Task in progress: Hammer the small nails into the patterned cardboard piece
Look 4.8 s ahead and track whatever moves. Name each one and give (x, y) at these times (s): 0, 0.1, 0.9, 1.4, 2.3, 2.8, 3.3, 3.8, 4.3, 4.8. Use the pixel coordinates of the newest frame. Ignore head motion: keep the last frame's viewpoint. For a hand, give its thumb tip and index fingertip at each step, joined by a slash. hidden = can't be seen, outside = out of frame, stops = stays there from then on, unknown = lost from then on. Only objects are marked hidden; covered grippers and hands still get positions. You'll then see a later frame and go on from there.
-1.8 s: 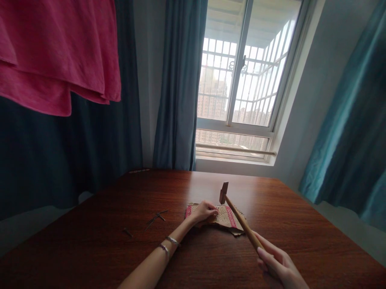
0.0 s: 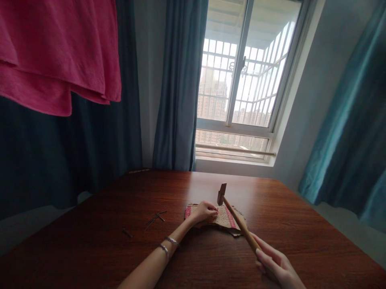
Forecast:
wooden-handled hammer: (239, 222) (238, 225) (243, 222) (263, 224) (263, 227) (263, 228) (264, 228) (264, 227) (264, 228) (267, 233)
small dark nail: (127, 234) (127, 234) (127, 234) (127, 234) (127, 234) (127, 234) hidden hidden hidden (141, 217)
left hand: (217, 213)/(217, 213) (217, 213)/(218, 214) (216, 214)/(218, 214) (206, 205)/(213, 199) (203, 203)/(208, 202) (204, 198)/(209, 196) (140, 218)/(137, 224) (130, 232)/(124, 237) (129, 230)/(126, 231) (141, 222)/(138, 226)
right hand: (257, 249)/(248, 235) (257, 252)/(246, 237) (260, 251)/(253, 237) (274, 246)/(275, 238) (275, 247)/(275, 241) (273, 251)/(274, 243) (273, 250)/(273, 244) (275, 251)/(276, 245) (276, 251)/(276, 244) (278, 245)/(278, 239)

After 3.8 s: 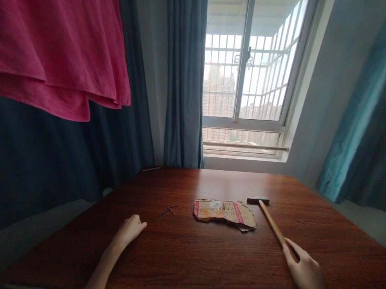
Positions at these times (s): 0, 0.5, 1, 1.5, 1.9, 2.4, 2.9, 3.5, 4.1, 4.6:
small dark nail: hidden hidden (154, 209) (222, 231) (231, 209) (227, 205) stops
left hand: (145, 222)/(141, 227) (144, 221)/(142, 221) (154, 213)/(151, 217) (224, 236)/(222, 240) (217, 214)/(218, 211) (222, 206)/(227, 194) (220, 207)/(226, 195) (221, 207)/(227, 196) (227, 206)/(229, 204) (229, 205)/(228, 204)
right hand: (286, 247)/(286, 242) (286, 247)/(286, 241) (288, 242)/(288, 236) (225, 233)/(221, 230) (232, 210)/(229, 210) (230, 205)/(226, 206) stops

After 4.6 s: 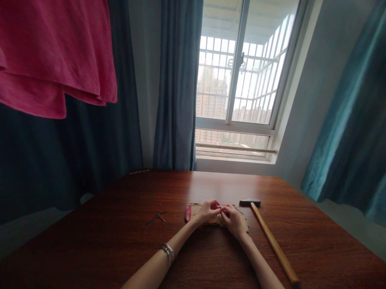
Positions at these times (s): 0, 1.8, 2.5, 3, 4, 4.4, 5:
wooden-handled hammer: (268, 233) (268, 233) (268, 233) (261, 229) (245, 218) (241, 219) (240, 219)

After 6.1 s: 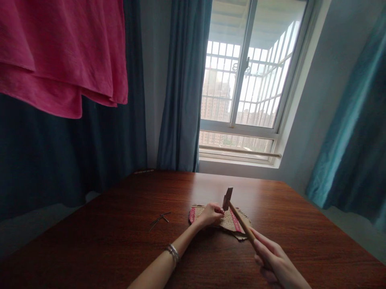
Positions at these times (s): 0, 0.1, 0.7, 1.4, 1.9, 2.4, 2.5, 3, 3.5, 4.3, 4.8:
wooden-handled hammer: (244, 225) (245, 223) (244, 224) (245, 224) (245, 226) (251, 226) (255, 226) (274, 231) (274, 235) (279, 244) (279, 244)
left hand: (224, 215)/(225, 217) (224, 215)/(224, 216) (224, 215)/(224, 216) (223, 216)/(224, 216) (223, 215)/(224, 216) (220, 215)/(224, 210) (217, 212)/(223, 205) (212, 210)/(220, 202) (210, 209)/(217, 203) (210, 209)/(217, 204) (213, 202)/(218, 198)
right hand: (254, 238)/(248, 228) (254, 238)/(248, 227) (254, 238)/(247, 227) (255, 238)/(248, 227) (255, 241)/(248, 230) (259, 242)/(255, 231) (262, 244)/(260, 232) (282, 250)/(279, 240) (281, 252)/(277, 240) (243, 217)/(235, 212) (233, 213)/(228, 212)

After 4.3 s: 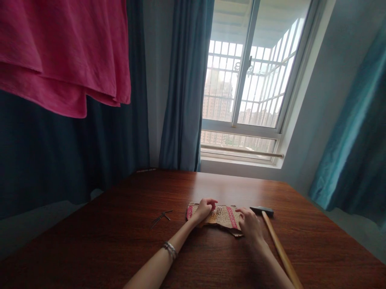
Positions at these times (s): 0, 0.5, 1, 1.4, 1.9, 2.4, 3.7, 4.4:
small dark nail: (158, 219) (158, 219) (160, 217) (162, 215) (164, 213) (194, 202) (222, 207) (222, 209)
left hand: (210, 208)/(218, 204) (214, 202)/(218, 198) (165, 208)/(166, 207) (160, 216)/(159, 217) (163, 213)/(163, 215) (195, 204)/(194, 207) (218, 207)/(221, 195) (218, 210)/(222, 198)
right hand: (244, 217)/(236, 212) (233, 213)/(229, 212) (235, 214)/(231, 214) (237, 215)/(232, 214) (237, 215)/(233, 215) (226, 212)/(221, 210) (225, 207)/(224, 208) (225, 209)/(223, 209)

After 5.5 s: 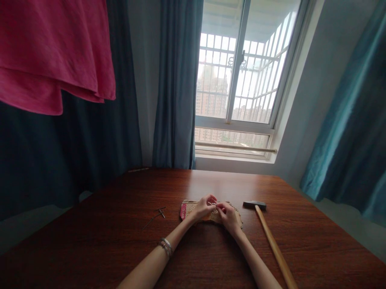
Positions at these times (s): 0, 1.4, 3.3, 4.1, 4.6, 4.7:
wooden-handled hammer: (271, 238) (271, 238) (242, 220) (238, 220) stops
right hand: (217, 206)/(216, 207) (220, 208)/(216, 209) (259, 248)/(248, 242) (254, 246)/(246, 233) stops

